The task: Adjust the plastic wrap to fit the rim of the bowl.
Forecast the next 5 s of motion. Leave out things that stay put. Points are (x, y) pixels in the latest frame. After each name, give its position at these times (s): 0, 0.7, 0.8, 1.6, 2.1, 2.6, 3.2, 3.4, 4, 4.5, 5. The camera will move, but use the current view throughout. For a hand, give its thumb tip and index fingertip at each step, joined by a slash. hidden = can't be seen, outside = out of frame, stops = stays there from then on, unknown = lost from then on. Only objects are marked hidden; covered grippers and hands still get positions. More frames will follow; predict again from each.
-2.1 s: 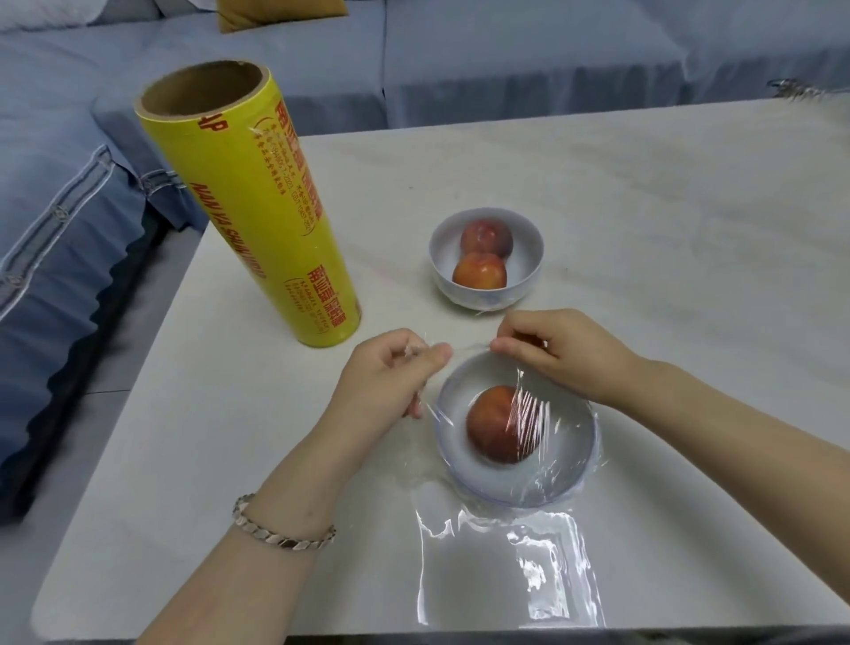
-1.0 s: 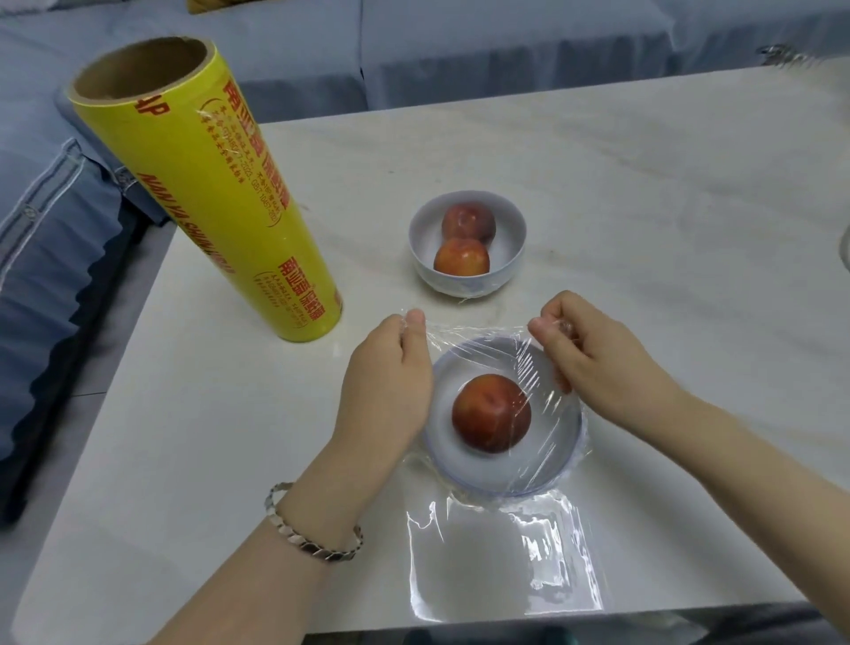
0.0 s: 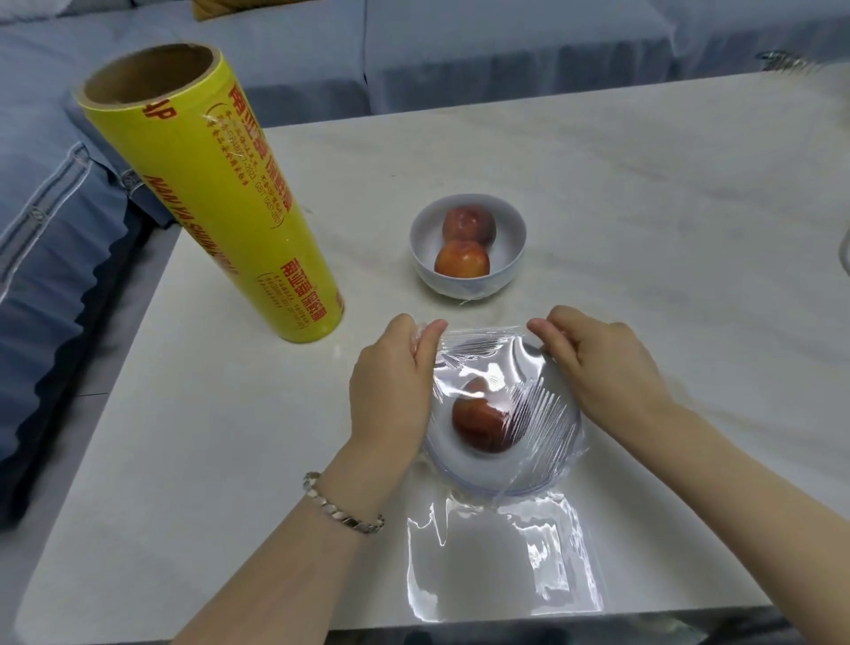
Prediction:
pale blue bowl with one nectarine: (501, 416) (502, 434) (501, 436) (501, 432) (503, 427) (495, 405) (480, 378) (479, 378) (478, 379) (477, 374) (471, 377)
clear plastic wrap sheet: (498, 408) (497, 423) (499, 429) (508, 426) (515, 421) (499, 405) (483, 380) (483, 380) (490, 378) (486, 376) (476, 378)
left hand: (437, 313)/(408, 359) (404, 327)/(398, 368) (416, 366)/(409, 382) (524, 542)/(504, 348) (534, 536)/(496, 347) (568, 469)/(485, 327) (513, 458)/(486, 292) (499, 458)/(488, 290) (494, 457)/(483, 296) (516, 442)/(468, 289) (524, 444)/(471, 280)
right hand: (529, 316)/(549, 343) (534, 308)/(544, 352) (526, 328)/(546, 369) (557, 322)/(564, 347) (591, 326)/(600, 342) (569, 330)/(553, 371) (529, 343)/(537, 355) (543, 334)/(545, 351) (576, 293)/(577, 312) (577, 310)/(563, 341) (554, 335)/(547, 349)

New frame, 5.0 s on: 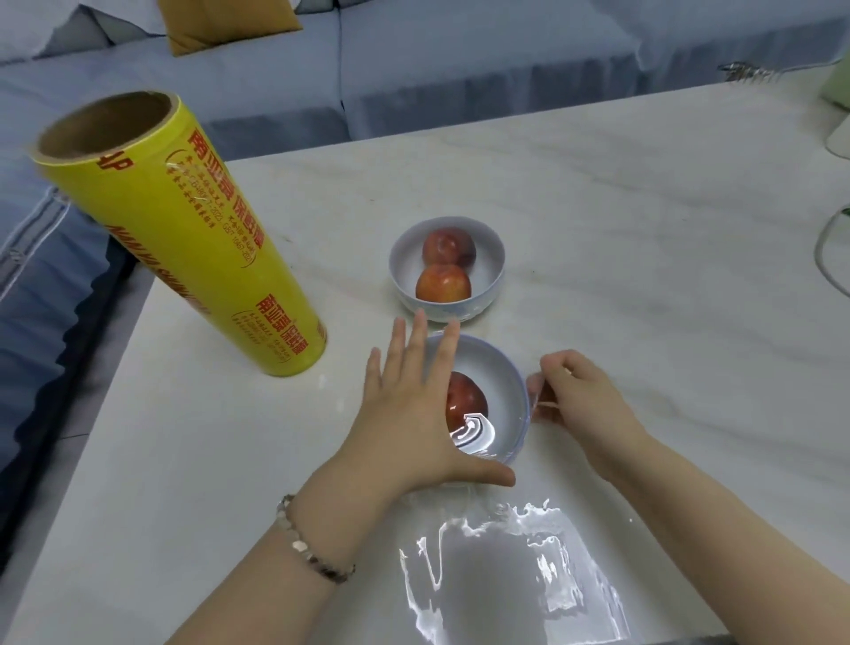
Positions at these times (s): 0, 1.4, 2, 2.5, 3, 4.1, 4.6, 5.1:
pale blue bowl with one nectarine: (457, 404) (451, 407) (454, 403) (452, 404) (452, 401) (456, 423) (458, 490) (462, 491)
clear plastic wrap sheet: (462, 406) (459, 408) (464, 406) (459, 406) (458, 404) (462, 425) (463, 485) (470, 482)
left hand: (514, 473)/(450, 307) (491, 467)/(425, 313) (496, 473)/(451, 314) (471, 364)/(421, 309) (496, 490)/(460, 327) (405, 331)/(425, 355) (446, 404)/(440, 408) (451, 424)/(460, 410)
right hand: (539, 356)/(532, 371) (510, 381)/(523, 419) (576, 368)/(565, 395) (581, 381)/(557, 413) (556, 406)/(542, 436) (515, 398)/(509, 415) (492, 475)/(483, 422) (470, 344)/(487, 376)

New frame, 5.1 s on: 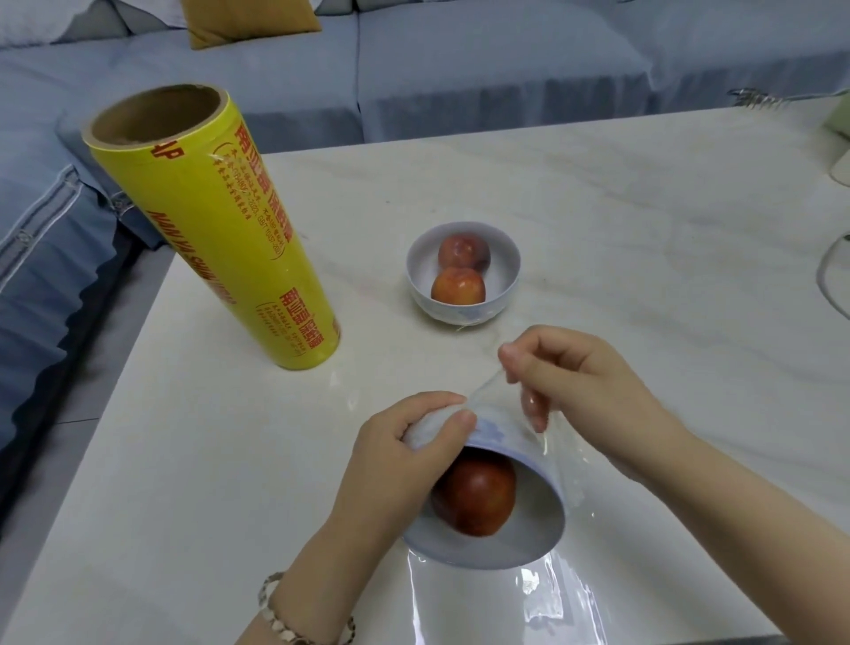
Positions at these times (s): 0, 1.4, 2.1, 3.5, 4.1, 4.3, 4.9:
pale blue bowl with one nectarine: (482, 485) (492, 498) (486, 478) (462, 484) (459, 484) (461, 486) (458, 491)
clear plastic wrap sheet: (490, 477) (499, 496) (490, 478) (465, 480) (462, 484) (464, 488) (458, 494)
left hand: (474, 420)/(480, 408) (470, 451)/(505, 418) (412, 406)/(443, 399) (483, 447)/(485, 400) (471, 461)/(482, 403) (467, 465)/(486, 410) (457, 466)/(483, 417)
right hand: (493, 344)/(510, 376) (517, 413)/(512, 432) (556, 378)/(522, 423) (512, 390)/(507, 396) (464, 389)/(475, 386) (454, 399)/(466, 397) (519, 380)/(517, 384)

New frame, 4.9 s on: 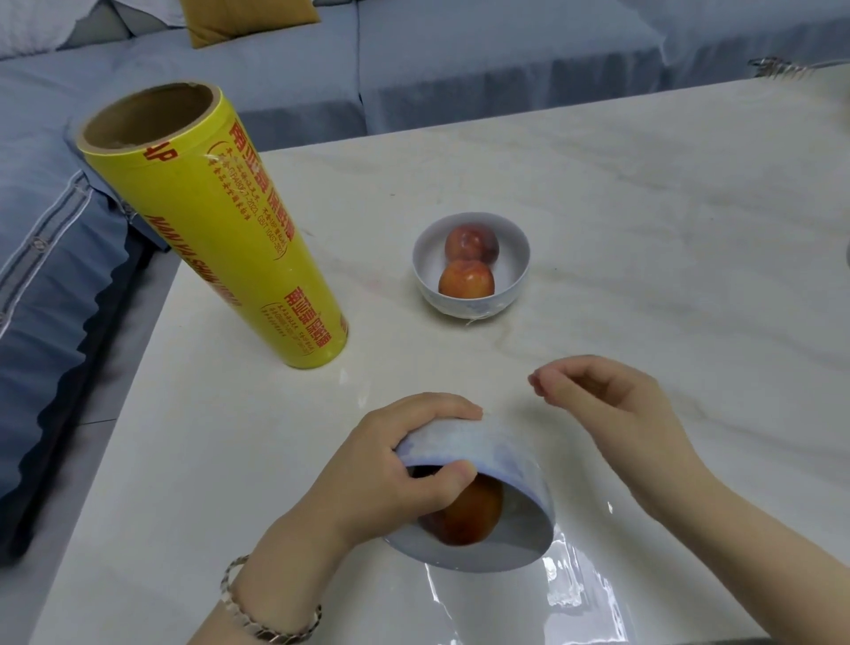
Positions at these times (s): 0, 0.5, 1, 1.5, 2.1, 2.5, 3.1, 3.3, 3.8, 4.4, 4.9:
pale blue bowl with one nectarine: (470, 493) (464, 491) (495, 480) (486, 496) (497, 496) (493, 495) (491, 498) (484, 498) (508, 484) (491, 495) (494, 500)
clear plastic wrap sheet: (470, 496) (464, 493) (495, 480) (488, 495) (500, 495) (495, 494) (491, 501) (484, 499) (508, 484) (495, 494) (498, 498)
left hand: (468, 468)/(494, 415) (470, 453)/(491, 414) (429, 404)/(446, 392) (458, 407)/(454, 411) (486, 417)/(509, 401) (474, 424)/(496, 401) (463, 431)/(485, 412) (451, 418)/(480, 408) (439, 389)/(473, 400) (467, 389)/(477, 405) (489, 391)/(505, 406)
right hand: (532, 375)/(530, 380) (473, 472)/(449, 425) (539, 394)/(520, 400) (512, 419)/(521, 445) (486, 405)/(522, 422) (489, 375)/(504, 402) (528, 417)/(496, 409) (486, 421)/(449, 405) (560, 407)/(535, 405) (533, 428)/(531, 437) (543, 414)/(552, 431)

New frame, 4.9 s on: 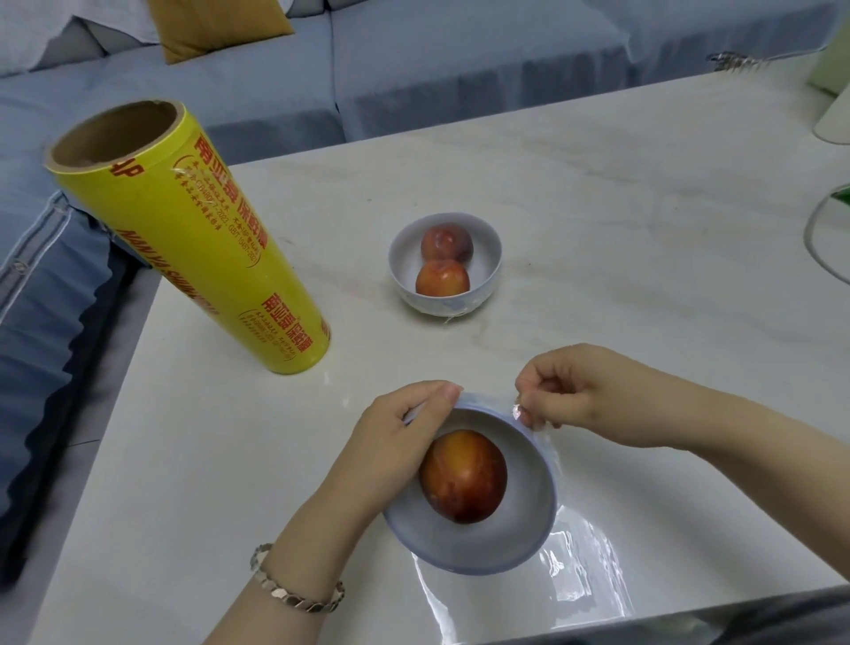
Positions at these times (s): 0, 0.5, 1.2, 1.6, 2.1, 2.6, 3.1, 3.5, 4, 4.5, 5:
pale blue bowl with one nectarine: (469, 487) (475, 487) (468, 482) (461, 474) (479, 480) (480, 485) (481, 485) (479, 486) (483, 490) (477, 484) (484, 460)
clear plastic wrap sheet: (473, 484) (477, 483) (468, 483) (463, 474) (480, 480) (484, 477) (482, 480) (479, 486) (483, 491) (477, 484) (484, 460)
left hand: (459, 383)/(478, 396) (461, 388)/(478, 395) (439, 383)/(459, 394) (396, 371)/(436, 406) (437, 388)/(459, 389) (443, 374)/(477, 372) (449, 376)/(495, 382) (446, 383)/(485, 376) (452, 388)/(495, 398) (440, 376)/(478, 386) (402, 395)/(433, 383)
right hand: (513, 402)/(521, 417) (466, 379)/(487, 402) (493, 360)/(475, 364) (532, 368)/(497, 394) (513, 385)/(517, 418) (517, 381)/(538, 400) (510, 382)/(502, 372) (474, 377)/(482, 384) (527, 358)/(511, 357) (503, 368)/(475, 402) (528, 387)/(516, 393)

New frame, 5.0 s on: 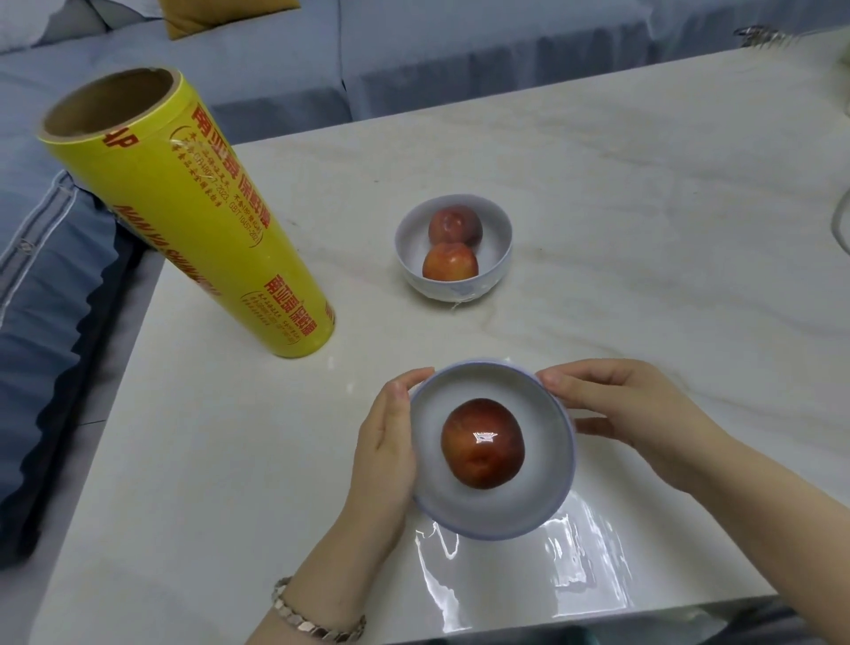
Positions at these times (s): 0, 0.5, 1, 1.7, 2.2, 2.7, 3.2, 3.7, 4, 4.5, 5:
pale blue bowl with one nectarine: (490, 448) (478, 453) (481, 460) (480, 463) (482, 471) (481, 471) (475, 469) (489, 459) (474, 463) (481, 470) (484, 473)
clear plastic wrap sheet: (490, 448) (482, 447) (484, 455) (482, 464) (483, 471) (481, 474) (475, 470) (489, 459) (475, 463) (482, 470) (486, 473)
left hand: (407, 381)/(439, 370) (456, 354)/(468, 368) (465, 363)/(492, 360) (450, 380)/(491, 379) (444, 390)/(483, 380) (441, 390)/(478, 385) (433, 384)/(467, 377) (424, 393)/(439, 382) (426, 373)/(457, 367) (435, 371)/(469, 372) (438, 380)/(473, 378)
right hand: (538, 376)/(525, 381) (530, 345)/(533, 364) (514, 354)/(552, 376) (470, 355)/(477, 366) (475, 370)/(461, 388) (546, 353)/(530, 347) (480, 402)/(465, 372) (544, 390)/(517, 383) (511, 392)/(505, 388) (517, 399)/(526, 416) (504, 393)/(509, 404)

